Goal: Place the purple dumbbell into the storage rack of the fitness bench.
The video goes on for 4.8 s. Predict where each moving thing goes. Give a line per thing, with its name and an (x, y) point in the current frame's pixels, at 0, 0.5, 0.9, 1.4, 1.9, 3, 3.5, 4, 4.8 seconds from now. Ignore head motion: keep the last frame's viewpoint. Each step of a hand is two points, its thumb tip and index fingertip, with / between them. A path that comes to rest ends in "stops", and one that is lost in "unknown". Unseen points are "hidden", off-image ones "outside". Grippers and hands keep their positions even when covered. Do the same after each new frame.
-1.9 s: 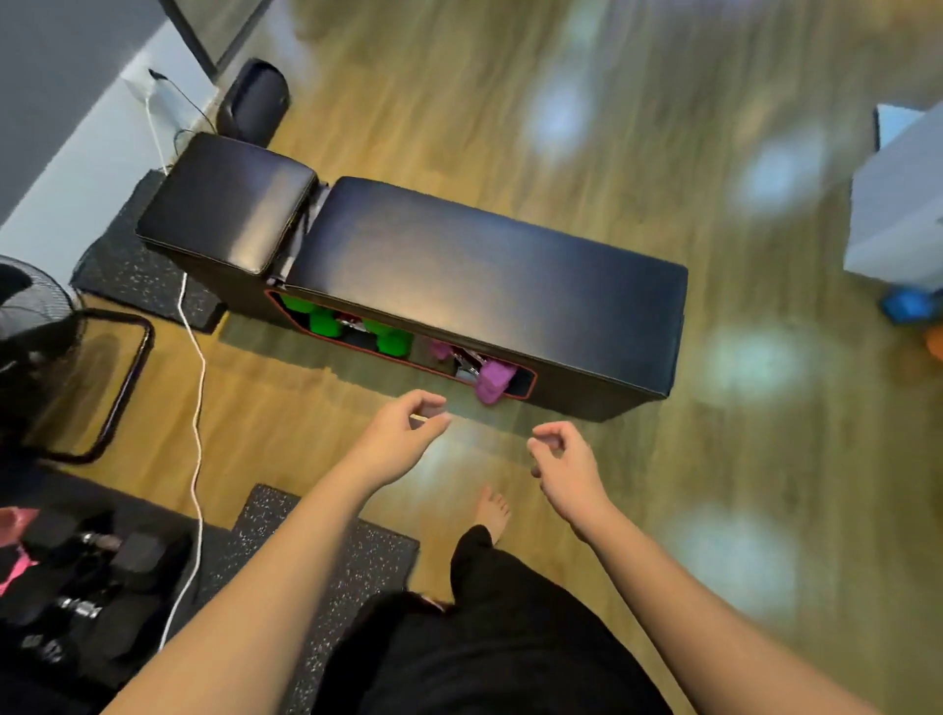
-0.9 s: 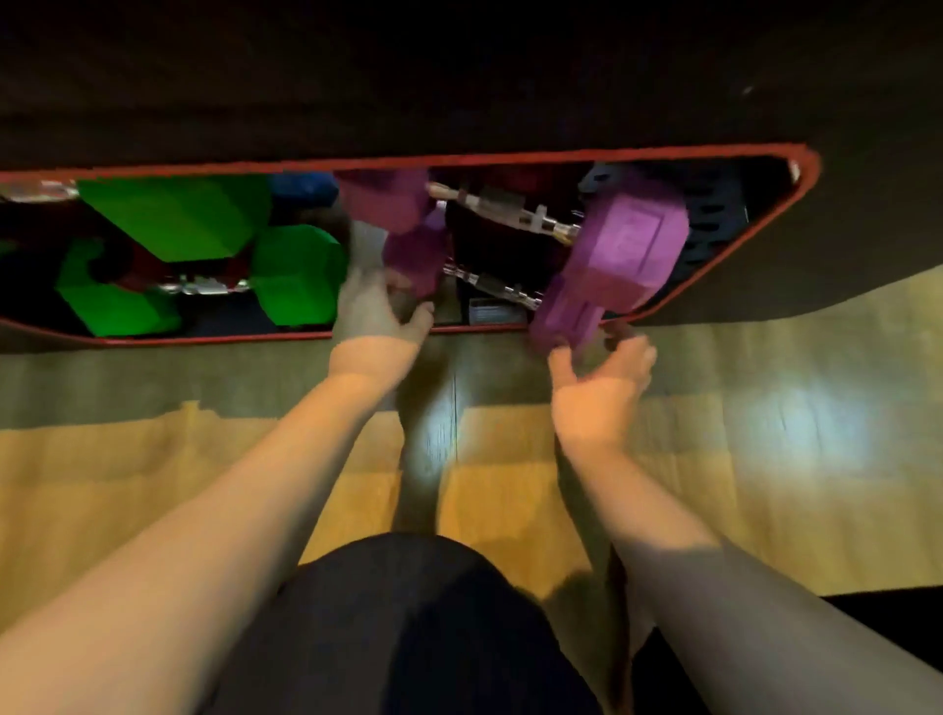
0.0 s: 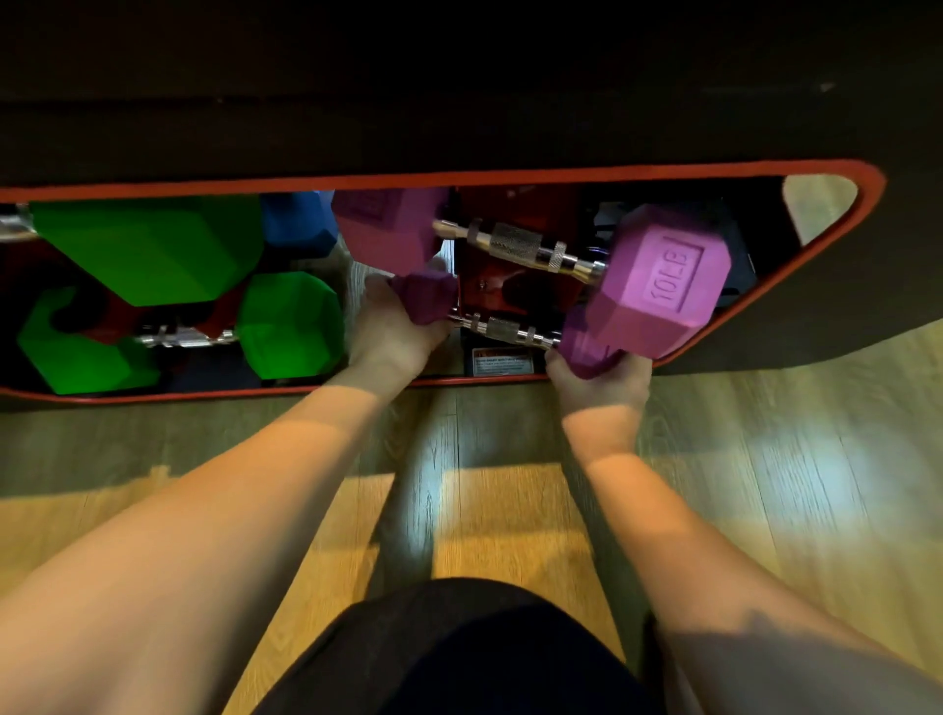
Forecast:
large purple 10 lb dumbbell: (517, 246) (517, 246) (517, 246) (517, 246) (517, 246) (519, 250) (518, 249) (522, 227) (528, 221)
left hand: (460, 321)/(413, 287) (480, 341)/(405, 283) (475, 341)/(408, 277) (474, 341)/(400, 281) (472, 339)/(403, 278) (483, 272)/(333, 199) (472, 259)/(341, 191) (469, 257)/(335, 203) (469, 255)/(344, 213)
right hand: (548, 351)/(592, 345) (536, 336)/(566, 342) (551, 336)/(575, 339) (550, 336)/(571, 343) (551, 337)/(568, 352) (567, 320)/(694, 281) (585, 303)/(700, 260) (619, 244)/(703, 211) (583, 259)/(716, 204)

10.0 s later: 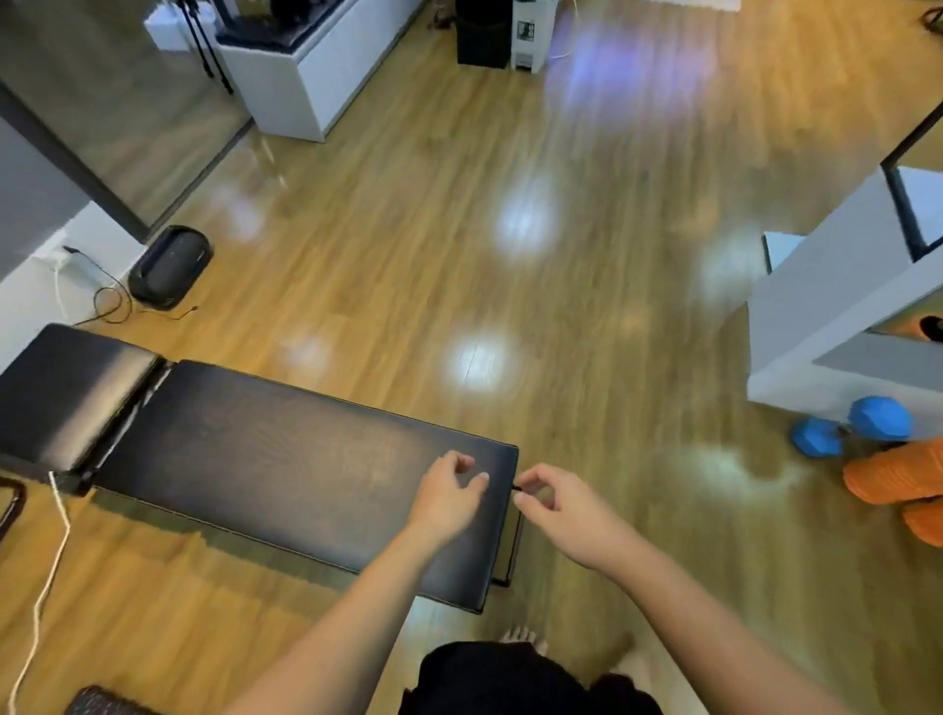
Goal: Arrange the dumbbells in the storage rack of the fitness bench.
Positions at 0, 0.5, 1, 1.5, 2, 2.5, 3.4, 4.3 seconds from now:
left hand: (486, 474)/(475, 466) (525, 383)/(517, 385) (498, 315)/(490, 323) (428, 239)/(419, 249) (420, 196)/(414, 210) (337, 215)/(334, 229) (340, 237)/(342, 247) (374, 429)/(408, 454)
right hand: (517, 494)/(513, 484) (570, 354)/(559, 353) (511, 268)/(502, 276) (439, 209)/(433, 218) (399, 171)/(395, 182) (310, 182)/(309, 191) (292, 227)/(293, 238) (344, 418)/(304, 420)

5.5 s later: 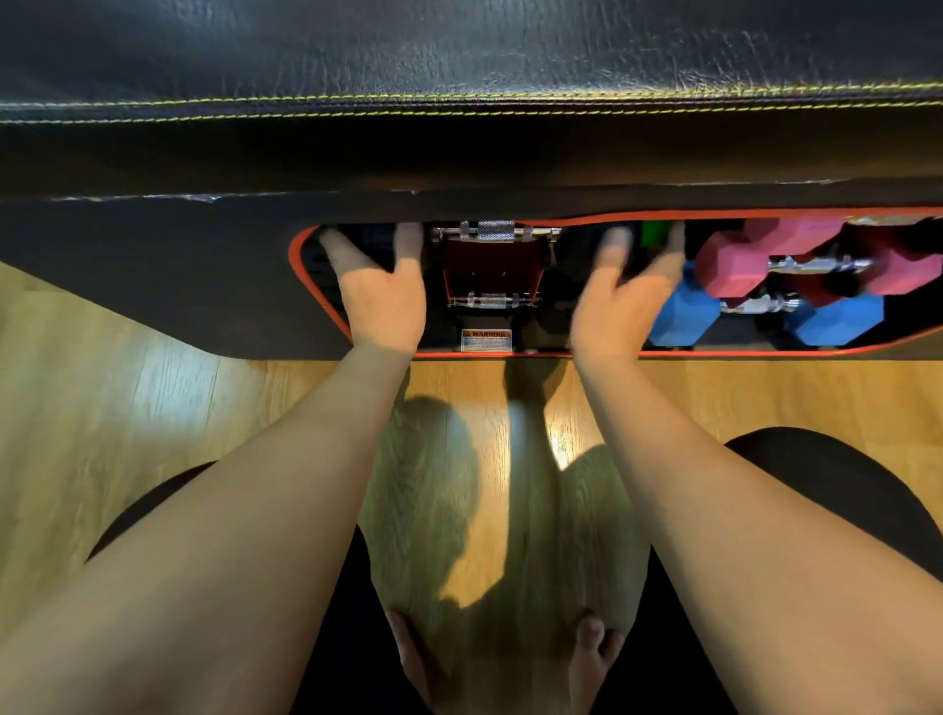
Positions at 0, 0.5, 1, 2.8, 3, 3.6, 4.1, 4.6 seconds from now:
left hand: (409, 217)/(335, 219) (464, 321)/(401, 305) (459, 316)/(387, 274) (881, 246)/(764, 282) (797, 321)/(708, 320) (766, 282)/(698, 256) (763, 280)/(698, 279) (707, 325)/(662, 331)
right hand: (621, 231)/(671, 241) (519, 318)/(597, 287) (517, 316)/(594, 283) (907, 270)/outside (833, 301)/outside (835, 289)/(907, 278) (832, 288)/(916, 271) (805, 328)/(883, 296)

